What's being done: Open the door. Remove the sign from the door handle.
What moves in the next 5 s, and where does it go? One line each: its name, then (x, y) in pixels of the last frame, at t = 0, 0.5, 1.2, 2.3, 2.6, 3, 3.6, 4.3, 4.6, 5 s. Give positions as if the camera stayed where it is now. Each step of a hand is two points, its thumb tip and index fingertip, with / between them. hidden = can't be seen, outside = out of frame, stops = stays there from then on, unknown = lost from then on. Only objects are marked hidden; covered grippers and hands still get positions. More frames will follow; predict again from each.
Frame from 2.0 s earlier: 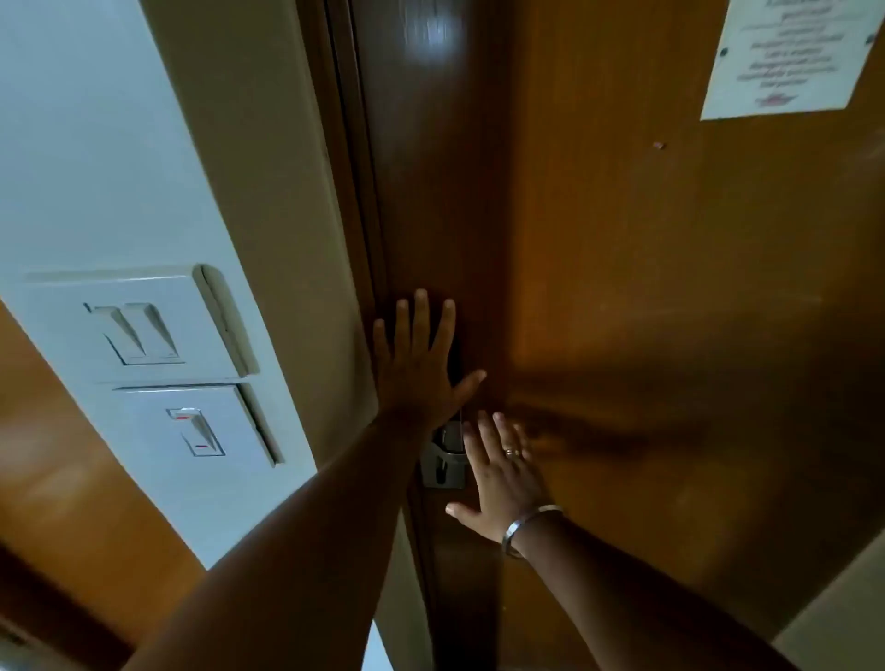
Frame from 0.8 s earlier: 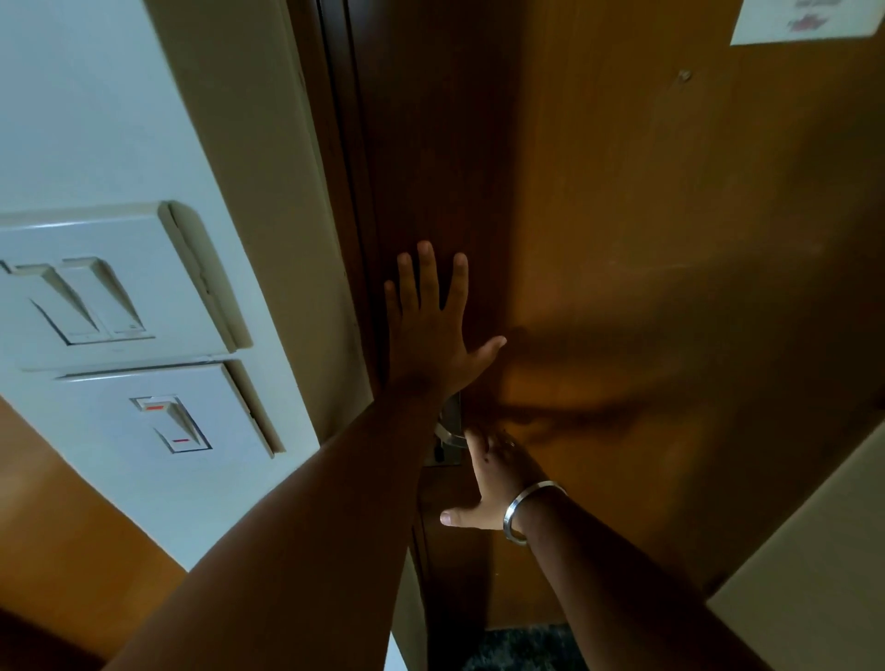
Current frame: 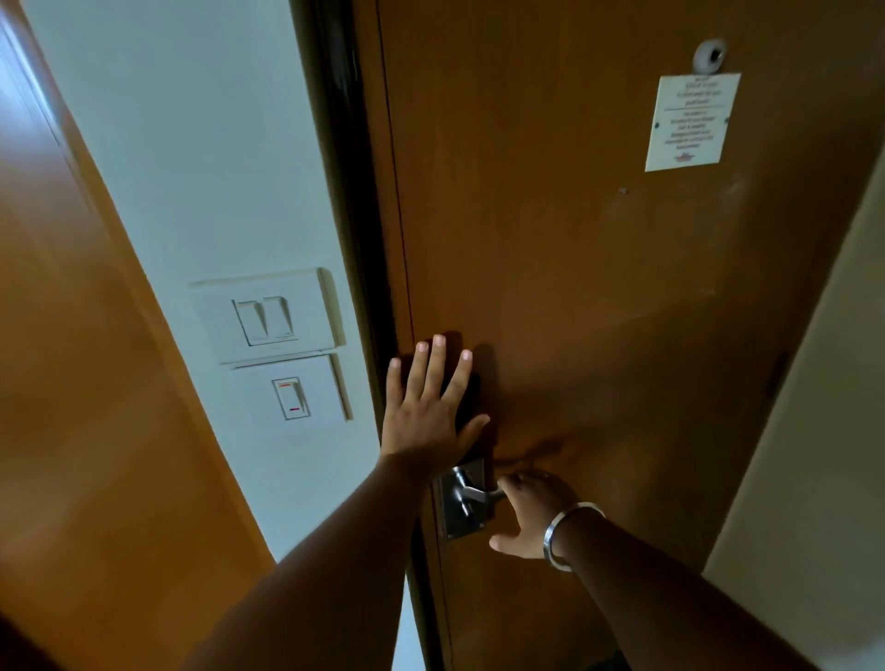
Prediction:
brown wooden door: (588, 332) (631, 374) (820, 349) outside outside outside stops
white do-not-disturb hanger sign: hidden (424, 576) (424, 576) outside outside outside outside outside outside outside
left hand: (484, 414)/(459, 351) (439, 534)/(418, 451) (572, 608)/(571, 507) outside outside outside outside outside outside (882, 637)/outside
right hand: (490, 538)/(498, 485) (456, 580)/(491, 473) (548, 487)/(547, 357) outside outside outside outside outside outside outside

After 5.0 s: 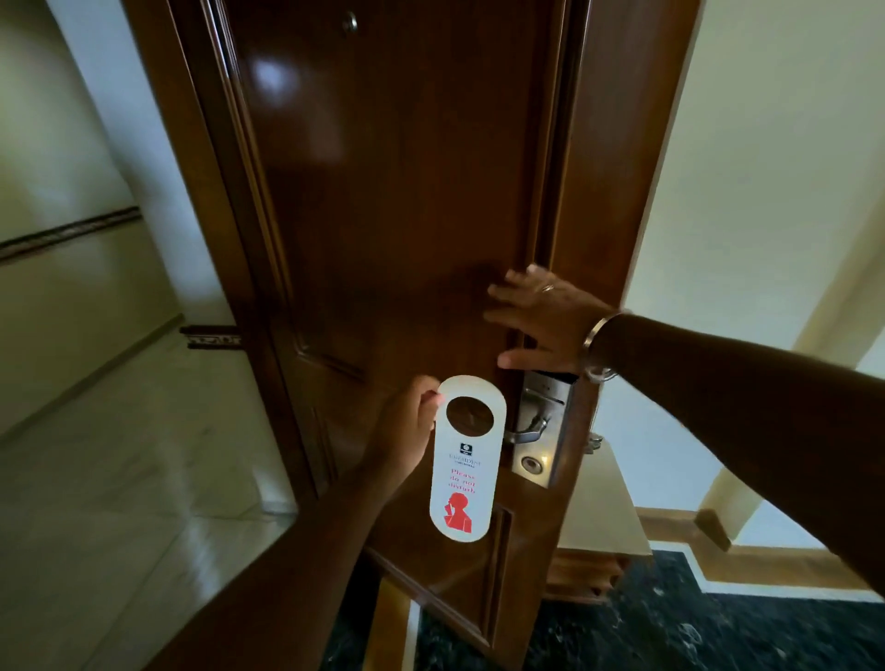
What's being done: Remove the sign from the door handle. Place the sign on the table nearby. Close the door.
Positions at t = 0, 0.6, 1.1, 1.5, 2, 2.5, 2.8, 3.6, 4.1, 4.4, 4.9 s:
brown wooden door: (415, 297) (415, 297) (415, 297) (415, 297) (415, 297) (415, 297) (415, 297) (333, 258) (294, 301) (235, 337) (143, 408)
white do-not-disturb hanger sign: (465, 459) (654, 500) (703, 442) (644, 425) (604, 473) (598, 473) (617, 453) (617, 453) (617, 453) hidden hidden
left hand: (435, 394)/(438, 391) (621, 514)/(620, 509) (665, 460)/(668, 462) (623, 438)/(622, 439) (590, 479)/(588, 479) (581, 481)/(574, 479) (578, 435)/(562, 421) (576, 304)/(525, 266) (551, 335)/(492, 283) (501, 377)/(438, 305) (309, 456)/(236, 368)
right hand: (494, 356)/(490, 312) (624, 401)/(626, 405) (704, 375)/(704, 376) (645, 388)/(642, 386) (610, 455)/(610, 452) (607, 458)/(602, 450) (610, 404)/(602, 386) (553, 335)/(518, 334) (516, 371)/(483, 365) (478, 417)/(441, 400) (312, 530)/(296, 475)

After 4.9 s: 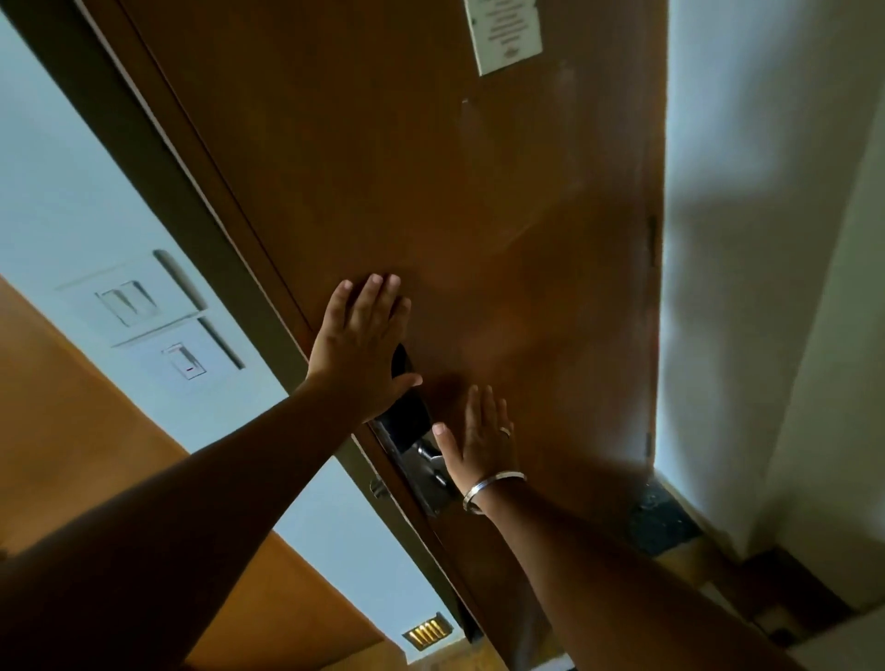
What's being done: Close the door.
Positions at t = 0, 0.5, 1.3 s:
brown wooden door: (463, 291) (469, 250) (473, 217)
left hand: (425, 370)/(403, 285) (367, 314)/(331, 257) (362, 276)/(307, 216)
right hand: (439, 423)/(476, 385) (406, 331)/(403, 275) (382, 262)/(374, 204)

